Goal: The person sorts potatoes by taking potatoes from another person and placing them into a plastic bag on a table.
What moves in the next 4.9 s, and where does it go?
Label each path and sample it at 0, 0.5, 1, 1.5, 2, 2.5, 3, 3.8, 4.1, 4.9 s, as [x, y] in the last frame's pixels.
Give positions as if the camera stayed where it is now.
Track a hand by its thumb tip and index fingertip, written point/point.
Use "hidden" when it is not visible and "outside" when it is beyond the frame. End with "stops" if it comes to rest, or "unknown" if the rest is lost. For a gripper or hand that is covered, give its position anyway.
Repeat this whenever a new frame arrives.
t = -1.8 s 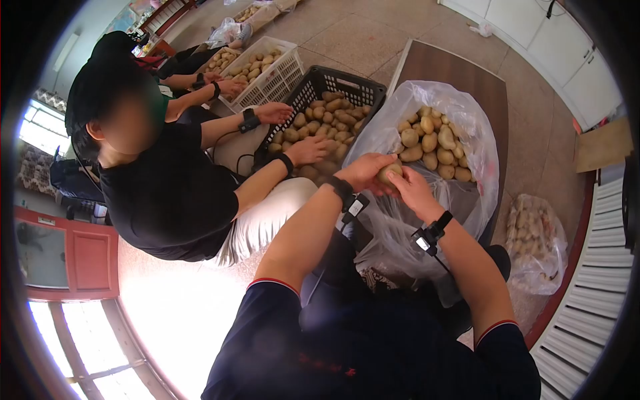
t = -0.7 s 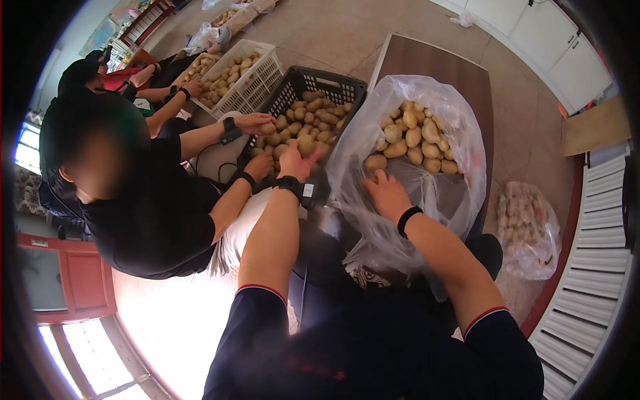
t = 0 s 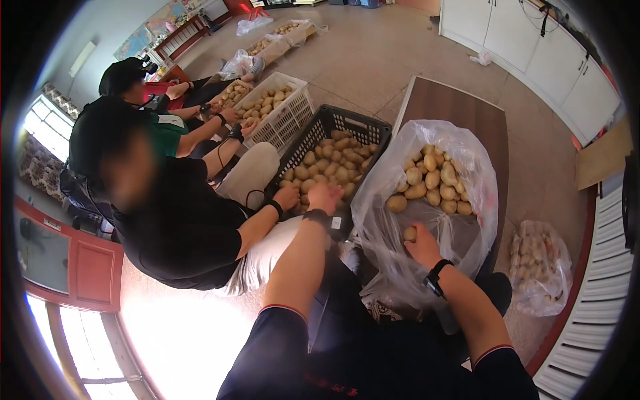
tan oval potato: [410, 234] [400, 215] [381, 210] [351, 186] [339, 187] hidden hidden hidden hidden hidden
brown oval potato: [397, 203] [397, 203] [397, 203] [397, 203] [399, 202] [415, 218] [419, 231] [393, 210] [380, 215] [333, 186]
left hand: [326, 177]/[332, 179] [371, 184]/[375, 187] [384, 197]/[387, 203] [347, 175]/[353, 179] [331, 178]/[336, 177] [330, 183]/[328, 179] [326, 180]/[328, 181] [383, 195]/[386, 202] [385, 199]/[390, 209] [327, 179]/[329, 180]
right hand: [407, 241]/[413, 226] [402, 208]/[400, 220] [388, 199]/[386, 215] [406, 223]/[409, 209] [402, 221]/[397, 206] [415, 232]/[412, 220] [418, 247]/[415, 233] [398, 207]/[392, 211] [389, 208]/[386, 219] [434, 243]/[451, 232]

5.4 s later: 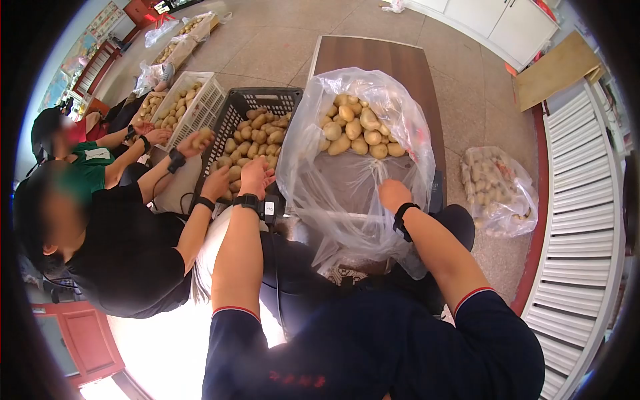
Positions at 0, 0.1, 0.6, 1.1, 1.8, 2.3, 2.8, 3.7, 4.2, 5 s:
large clear plastic bag of potatoes: [356, 165] [357, 165] [355, 174] [355, 179] [366, 171] [364, 166] [367, 169] [357, 169] [362, 171] [362, 172]
left hand: [262, 156]/[263, 158] [263, 155]/[266, 158] [272, 156]/[274, 159] [285, 161]/[280, 165] [277, 159]/[277, 164] [284, 147]/[280, 148] [293, 145]/[293, 147] [325, 152]/[326, 155] [330, 157]/[331, 159] [309, 157]/[312, 161]
right hand: [380, 187]/[385, 190] [381, 189]/[385, 191] [374, 208]/[378, 211] [373, 221]/[381, 220] [424, 121]/[426, 125] [396, 133]/[401, 120] [388, 115]/[390, 95] [446, 270]/[448, 268] [430, 268]/[432, 270] [388, 272]/[388, 269]

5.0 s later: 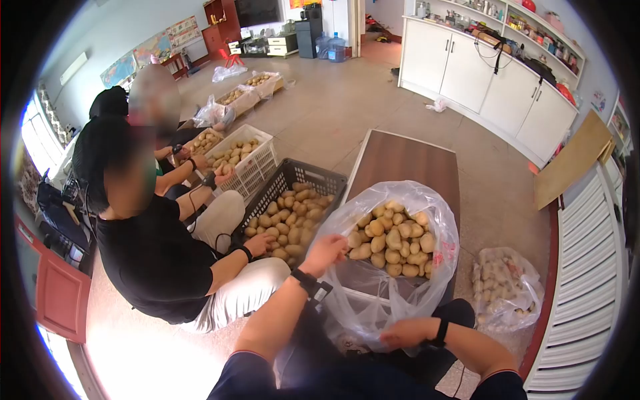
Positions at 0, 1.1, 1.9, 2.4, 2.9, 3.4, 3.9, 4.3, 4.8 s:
small tan potato: hidden hidden [363, 252] [326, 228] hidden hidden hidden hidden hidden
pale oval potato: hidden hidden hidden hidden hidden [387, 247] [379, 247] [348, 242] [302, 229]
left hand: [346, 241]/[347, 245] [341, 232]/[343, 236] [363, 244]/[367, 252] [326, 223]/[326, 222] [301, 224]/[297, 220] [339, 229]/[343, 231] [362, 245]/[360, 252] [346, 229]/[352, 236] [294, 221]/[301, 222]
right hand: [389, 347]/[390, 345] [404, 256]/[407, 241] [360, 253]/[364, 252] [391, 251]/[389, 235] [391, 248]/[391, 234] [387, 245]/[388, 238] [381, 250]/[381, 242] [373, 249]/[376, 240] [396, 254]/[401, 240]

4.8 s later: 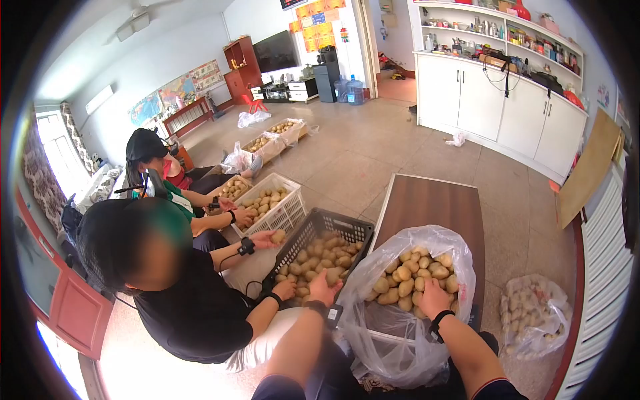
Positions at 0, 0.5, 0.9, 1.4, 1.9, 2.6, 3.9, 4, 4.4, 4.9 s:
elongated tan potato: hidden hidden [417, 283] [385, 297] [376, 287] [326, 274] hidden hidden hidden hidden
yellow oval potato: hidden hidden hidden hidden hidden [429, 287] [376, 295] [374, 293] [340, 276] [325, 278]
left hand: [325, 269]/[331, 270] [319, 269]/[323, 271] [344, 270]/[348, 271] [372, 283]/[375, 285] [369, 279]/[375, 283] [322, 272]/[324, 270] [377, 285]/[382, 290] [374, 284]/[378, 288] [333, 269]/[339, 270] [323, 273]/[326, 273]
right hand: [422, 296]/[427, 282] [418, 289]/[419, 281] [419, 284]/[422, 276] [401, 292]/[396, 302] [387, 294]/[388, 296] [429, 299]/[426, 284] [381, 293]/[379, 293] [382, 295]/[383, 294] [419, 303]/[423, 289] [416, 306]/[418, 291]

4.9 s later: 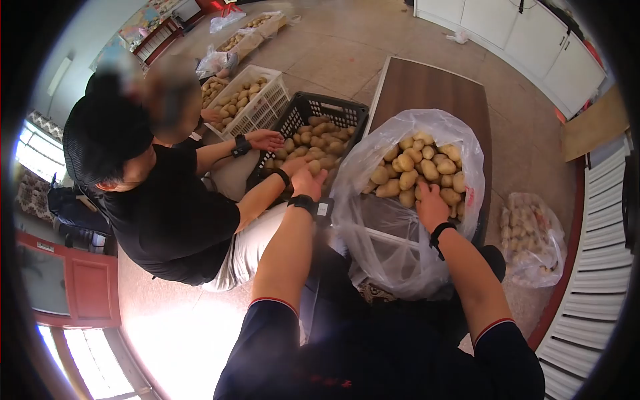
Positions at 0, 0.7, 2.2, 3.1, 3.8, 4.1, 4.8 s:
tan round potato: [422, 191] [423, 190] [317, 164] hidden hidden hidden hidden
large tan potato: hidden hidden [447, 195] [390, 181] [318, 167] hidden hidden
large yellow potato: hidden hidden hidden hidden [446, 198] [446, 197] [421, 195]
left hand: [311, 163]/[314, 162] [335, 157]/[336, 158] [319, 165]/[319, 160] [377, 166]/[381, 173] [332, 170]/[321, 161] [316, 169]/[314, 162] [363, 168]/[365, 168]
right hand: [420, 204]/[422, 185] [422, 196]/[429, 180] [448, 186]/[460, 170] [385, 190]/[393, 170] [443, 206]/[450, 187] [444, 208]/[448, 191] [428, 187]/[420, 194]

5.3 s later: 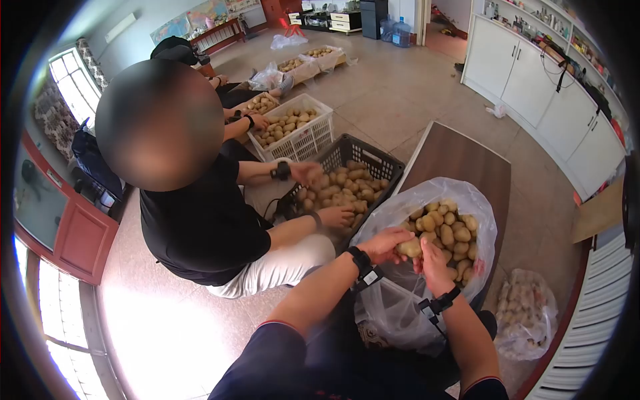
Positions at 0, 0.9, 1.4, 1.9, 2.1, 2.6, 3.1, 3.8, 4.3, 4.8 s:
large yellow potato: [410, 247] [351, 208] hidden hidden hidden hidden hidden hidden hidden hidden
yellow oblong potato: hidden [447, 273] [444, 272] [441, 271] [434, 264] [407, 246] [405, 243] [352, 208] hidden hidden
small yellow potato: hidden hidden hidden hidden hidden hidden hidden [434, 264] [438, 272] [440, 276]
left hand: [412, 232]/[414, 240] [352, 210]/[352, 204] [350, 218]/[339, 213] [342, 204]/[344, 205] [375, 208]/[376, 209] [409, 233]/[413, 241] [410, 229]/[410, 238] [349, 203]/[351, 204] [344, 212]/[338, 209] [345, 204]/[345, 209]
right hand: [424, 239]/[416, 254] [443, 282]/[451, 269] [446, 269]/[444, 269] [448, 263]/[438, 271] [438, 258]/[431, 263] [410, 241]/[408, 254] [418, 245]/[413, 255] [430, 275]/[432, 262] [433, 284]/[436, 271] [436, 282]/[440, 271]

